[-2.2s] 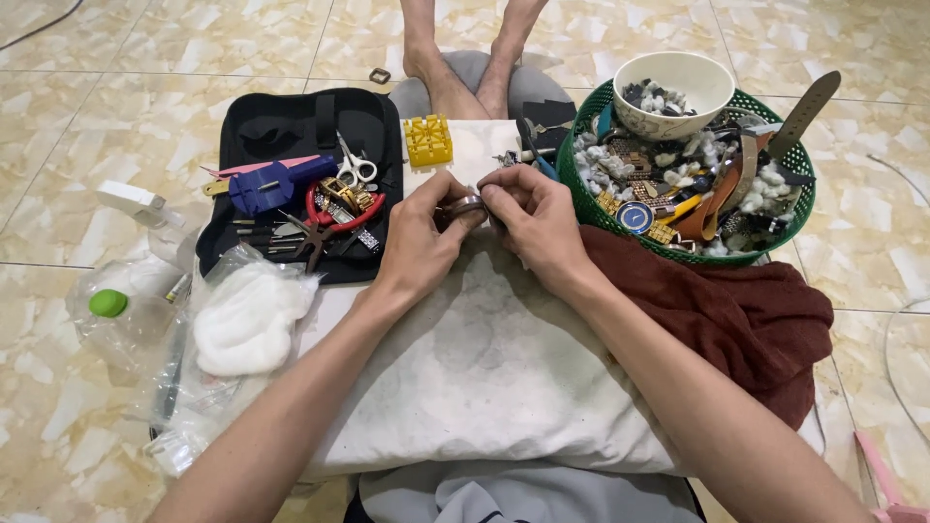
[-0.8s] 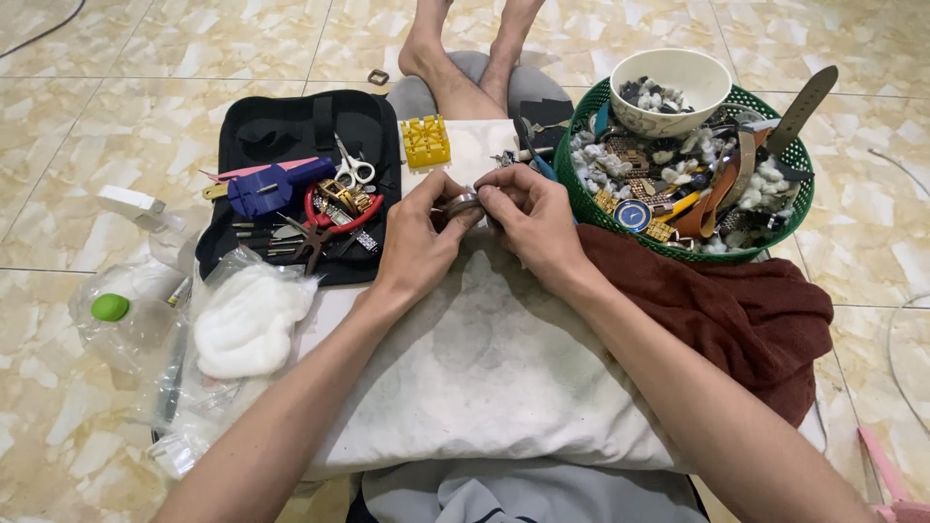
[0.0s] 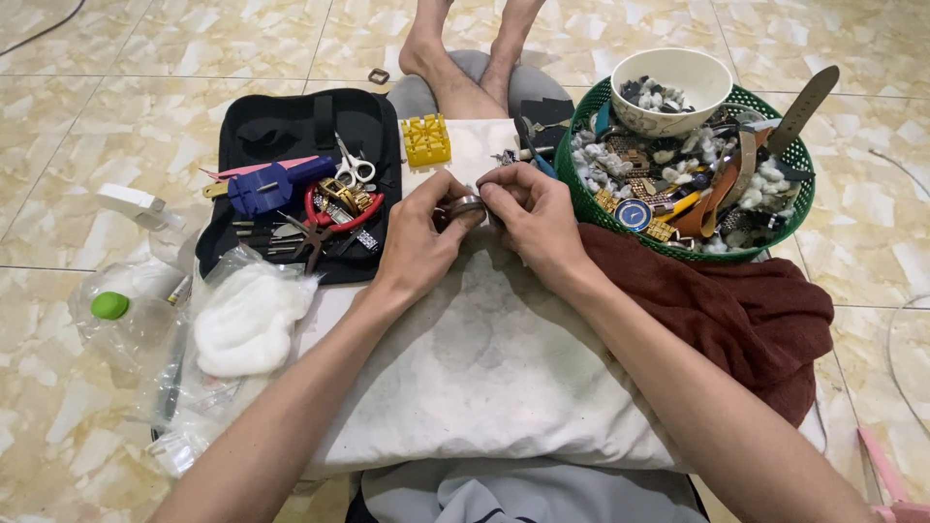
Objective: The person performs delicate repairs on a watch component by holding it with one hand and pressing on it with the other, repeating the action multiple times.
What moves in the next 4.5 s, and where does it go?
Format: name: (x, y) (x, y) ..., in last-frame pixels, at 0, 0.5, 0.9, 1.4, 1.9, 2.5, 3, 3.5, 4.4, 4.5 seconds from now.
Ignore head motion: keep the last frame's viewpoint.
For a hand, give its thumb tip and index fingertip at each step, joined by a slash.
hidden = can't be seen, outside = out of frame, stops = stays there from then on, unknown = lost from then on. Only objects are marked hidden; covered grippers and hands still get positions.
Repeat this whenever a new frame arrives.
small dark sandpaper piece: (491, 218) (490, 217) (494, 215) (495, 216) (492, 211) (499, 205) (506, 199) (493, 209) hidden hidden
left hand: (480, 213)/(472, 206) (478, 210)/(472, 206) (481, 212)/(475, 207) (484, 216)/(478, 207) (477, 206)/(466, 191) (497, 214)/(479, 180) (471, 198)/(480, 187) (475, 204)/(479, 190) (468, 218)/(474, 197) (468, 218)/(473, 198)
right hand: (491, 189)/(483, 183) (490, 189)/(482, 182) (494, 187)/(486, 180) (496, 187)/(486, 180) (491, 185)/(484, 180) (497, 183)/(489, 178) (509, 174)/(500, 171) (493, 185)/(488, 178) (488, 190)/(480, 184) (485, 192)/(479, 186)

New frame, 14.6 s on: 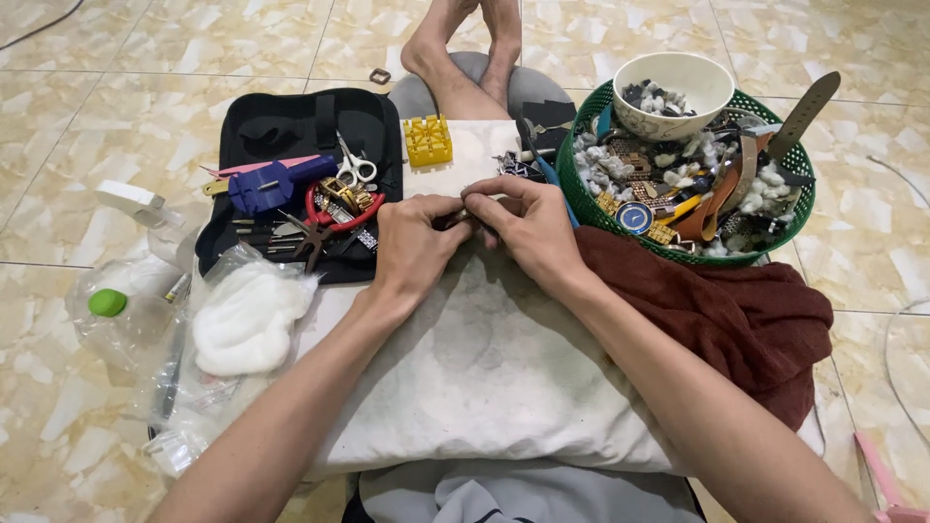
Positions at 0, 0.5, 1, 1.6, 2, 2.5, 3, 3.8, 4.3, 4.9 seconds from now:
right hand: (474, 201)/(465, 192) (482, 191)/(472, 185) (476, 198)/(465, 190) (477, 194)/(467, 186) (479, 195)/(468, 188) (476, 198)/(467, 190) (491, 194)/(479, 188) (499, 189)/(489, 183) (487, 197)/(478, 192) (485, 196)/(476, 189)

